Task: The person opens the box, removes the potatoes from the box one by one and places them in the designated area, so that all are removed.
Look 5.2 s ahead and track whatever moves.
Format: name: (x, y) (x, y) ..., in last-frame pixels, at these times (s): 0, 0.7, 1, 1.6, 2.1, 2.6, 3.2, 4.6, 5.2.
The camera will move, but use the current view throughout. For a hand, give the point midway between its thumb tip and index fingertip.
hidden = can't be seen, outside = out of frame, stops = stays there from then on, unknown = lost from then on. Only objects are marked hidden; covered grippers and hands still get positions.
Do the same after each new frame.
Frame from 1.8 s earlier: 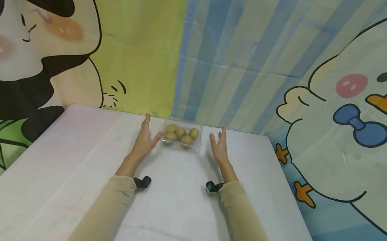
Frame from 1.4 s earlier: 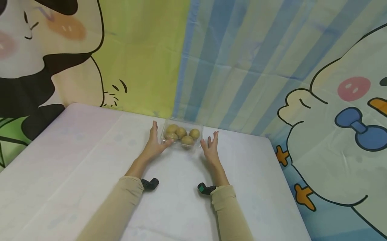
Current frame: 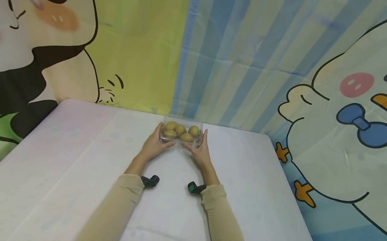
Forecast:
right hand: (195, 136) (194, 136) (195, 136) (198, 137) (197, 134) (194, 133) (195, 131) (198, 123) (204, 121)

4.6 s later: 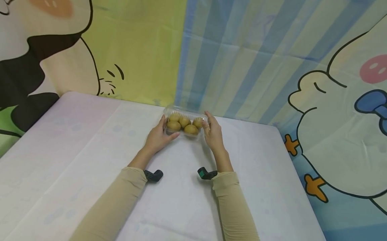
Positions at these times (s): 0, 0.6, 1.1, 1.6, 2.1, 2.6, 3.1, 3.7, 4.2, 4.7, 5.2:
right hand: (202, 116) (209, 113) (208, 114) (200, 117) (197, 119) (195, 122) stops

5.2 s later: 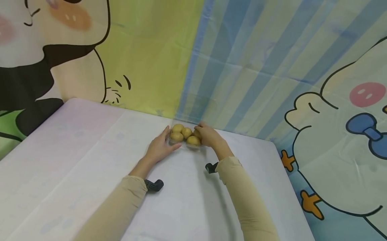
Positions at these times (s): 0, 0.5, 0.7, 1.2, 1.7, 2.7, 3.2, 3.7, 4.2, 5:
round yellow potato: (197, 133) (198, 132) (199, 132) (206, 130) (206, 133) (209, 131) (214, 132) (219, 135) (224, 138) (223, 143)
right hand: (195, 133) (196, 132) (197, 132) (203, 129) (203, 131) (207, 130) (211, 131) (217, 135) (222, 138) (222, 143)

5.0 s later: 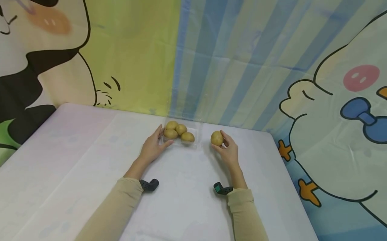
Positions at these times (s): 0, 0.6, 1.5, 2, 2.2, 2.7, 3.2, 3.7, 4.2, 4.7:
right hand: (216, 139) (219, 137) (214, 136) (214, 137) (214, 137) (214, 137) (214, 137) (216, 136) (216, 134) (205, 124)

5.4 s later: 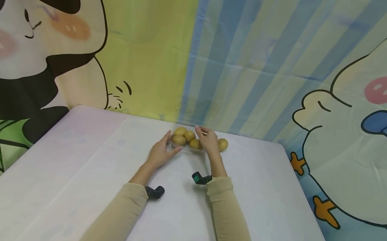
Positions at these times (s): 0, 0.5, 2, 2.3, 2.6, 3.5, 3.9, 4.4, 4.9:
right hand: (196, 128) (192, 129) (188, 132) (188, 134) (188, 134) (189, 131) stops

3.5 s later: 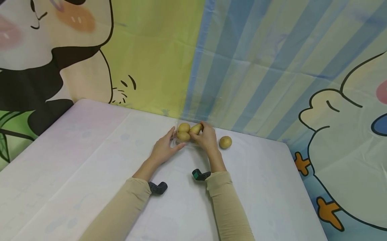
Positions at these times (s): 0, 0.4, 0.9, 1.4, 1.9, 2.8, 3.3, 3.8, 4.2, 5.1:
oblong yellow potato: (196, 129) (196, 130) (196, 130) (197, 128) (198, 128) (205, 128) (214, 130) (225, 134) (227, 135) (239, 134)
right hand: (193, 128) (194, 128) (194, 129) (194, 127) (195, 126) (202, 127) (212, 129) (222, 134) (225, 134) (238, 133)

